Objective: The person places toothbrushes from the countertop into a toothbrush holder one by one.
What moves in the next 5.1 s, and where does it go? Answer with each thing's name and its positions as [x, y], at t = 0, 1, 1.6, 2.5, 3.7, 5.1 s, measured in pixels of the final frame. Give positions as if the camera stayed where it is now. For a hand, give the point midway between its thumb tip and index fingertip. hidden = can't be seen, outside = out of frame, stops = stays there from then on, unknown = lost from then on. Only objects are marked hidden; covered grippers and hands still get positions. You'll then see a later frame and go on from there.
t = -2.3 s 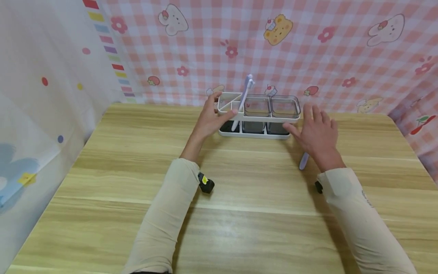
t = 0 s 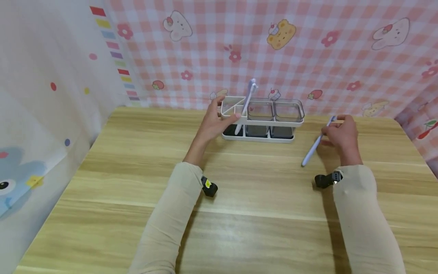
light blue toothbrush: [318, 141] [318, 126] [313, 117] [307, 101] [296, 89] [277, 82]
right hand: [322, 124] [324, 108] [321, 101] [317, 86] [311, 74] [291, 67]

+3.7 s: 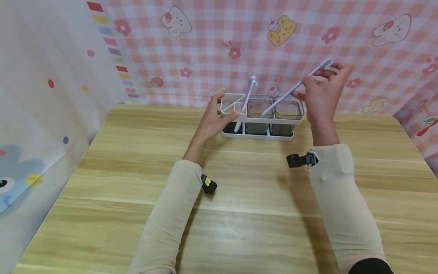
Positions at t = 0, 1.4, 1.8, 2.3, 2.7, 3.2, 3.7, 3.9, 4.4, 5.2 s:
light blue toothbrush: [296, 87] [278, 79] [271, 82] [263, 84] [257, 88] [253, 92] [249, 96] [248, 97] [246, 101] [246, 103]
right hand: [311, 71] [292, 64] [283, 67] [272, 68] [265, 71] [259, 76] [255, 82] [254, 83] [253, 87] [251, 92]

